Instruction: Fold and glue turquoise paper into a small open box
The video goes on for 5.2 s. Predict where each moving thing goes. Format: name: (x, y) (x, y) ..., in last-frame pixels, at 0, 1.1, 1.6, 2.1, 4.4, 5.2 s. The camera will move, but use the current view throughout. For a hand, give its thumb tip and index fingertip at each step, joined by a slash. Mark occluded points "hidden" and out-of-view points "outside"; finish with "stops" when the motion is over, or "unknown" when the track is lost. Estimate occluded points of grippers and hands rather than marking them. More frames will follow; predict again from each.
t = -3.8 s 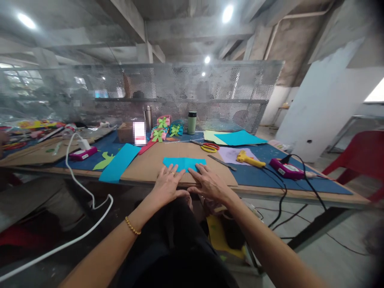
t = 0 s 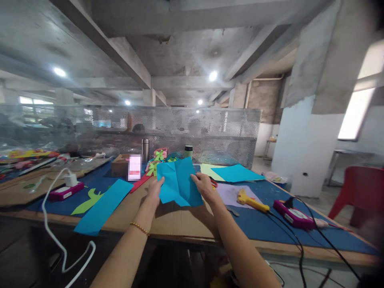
creased turquoise paper sheet: (178, 182) (180, 181) (179, 184) (179, 182) (179, 211) (168, 201)
left hand: (167, 177)/(165, 180) (168, 177)/(167, 181) (168, 176)/(167, 180) (167, 177)/(164, 184) (178, 227)/(184, 208) (149, 198)/(138, 180)
right hand: (191, 175)/(198, 182) (194, 174)/(196, 181) (194, 174)/(195, 181) (197, 173)/(198, 179) (186, 189)/(185, 190) (180, 191)/(180, 180)

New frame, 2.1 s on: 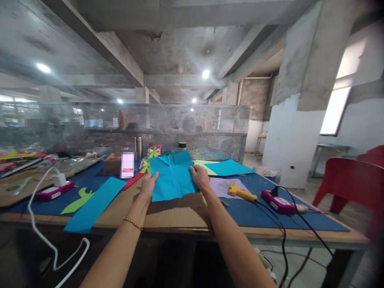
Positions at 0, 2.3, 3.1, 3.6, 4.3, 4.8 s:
creased turquoise paper sheet: (172, 177) (173, 203) (162, 195) (166, 192) (166, 197) (169, 197)
left hand: (161, 172)/(158, 179) (172, 219)/(178, 201) (143, 193)/(132, 177) unknown
right hand: (190, 167)/(191, 173) (179, 183)/(178, 184) (174, 185)/(173, 175) (174, 177)/(171, 171) (157, 206)/(155, 199) (163, 204)/(163, 204)

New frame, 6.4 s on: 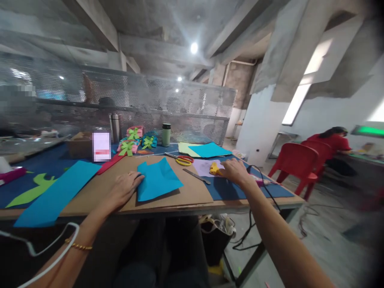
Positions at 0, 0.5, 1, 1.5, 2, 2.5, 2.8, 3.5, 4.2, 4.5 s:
yellow hot glue gun: (218, 169) (216, 168) (217, 157) (166, 147) (160, 158) (157, 159) stops
left hand: (144, 177)/(143, 178) (145, 175)/(149, 165) (143, 172)/(149, 165) (144, 172)/(145, 169) (138, 167)/(138, 166) stops
right hand: (222, 169)/(224, 170) (217, 170)/(220, 168) (216, 161)/(219, 164) (165, 149)/(165, 155) (158, 161)/(160, 165) (155, 162)/(158, 168) stops

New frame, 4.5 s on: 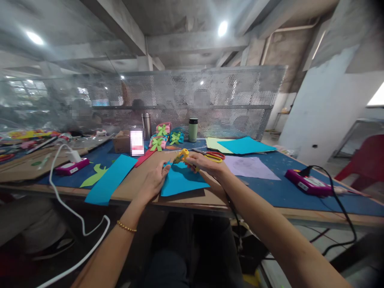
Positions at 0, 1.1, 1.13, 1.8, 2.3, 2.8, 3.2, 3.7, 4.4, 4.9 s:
yellow hot glue gun: (185, 156) (194, 148) (195, 148) (197, 146) (197, 146) (209, 141) (247, 150) (249, 162) (253, 169) (253, 169)
left hand: (169, 164)/(168, 163) (169, 170)/(170, 164) (169, 169)/(170, 165) (174, 168)/(174, 166) (174, 167)/(175, 164) (182, 173)/(180, 178) (177, 177)/(176, 172) (177, 176)/(177, 174) (181, 178)/(183, 171) (186, 183)/(186, 177)
right hand: (184, 159)/(187, 165) (191, 150)/(193, 158) (191, 150)/(193, 158) (194, 149)/(194, 157) (194, 149)/(195, 157) (208, 144)/(206, 152) (244, 150)/(244, 160) (251, 169)/(253, 170) (197, 169)/(204, 176) (198, 173)/(198, 171)

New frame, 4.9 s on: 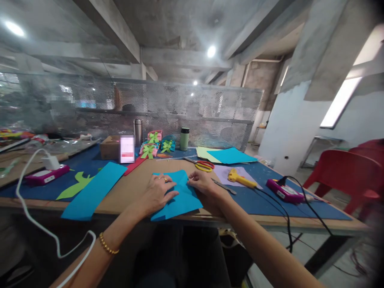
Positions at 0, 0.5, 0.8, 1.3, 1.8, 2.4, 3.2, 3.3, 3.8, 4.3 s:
yellow hot glue gun: (239, 178) (239, 178) (239, 178) (236, 178) (238, 178) (238, 166) (197, 161) (197, 163) (192, 166) (182, 165)
right hand: (189, 182)/(189, 180) (186, 180)/(186, 176) (184, 177)/(183, 176) (232, 176)/(231, 176) (240, 183)/(242, 182) (240, 169)/(239, 175) (198, 163)/(193, 170) (199, 164)/(194, 171) (192, 168)/(191, 175) (182, 167)/(184, 175)

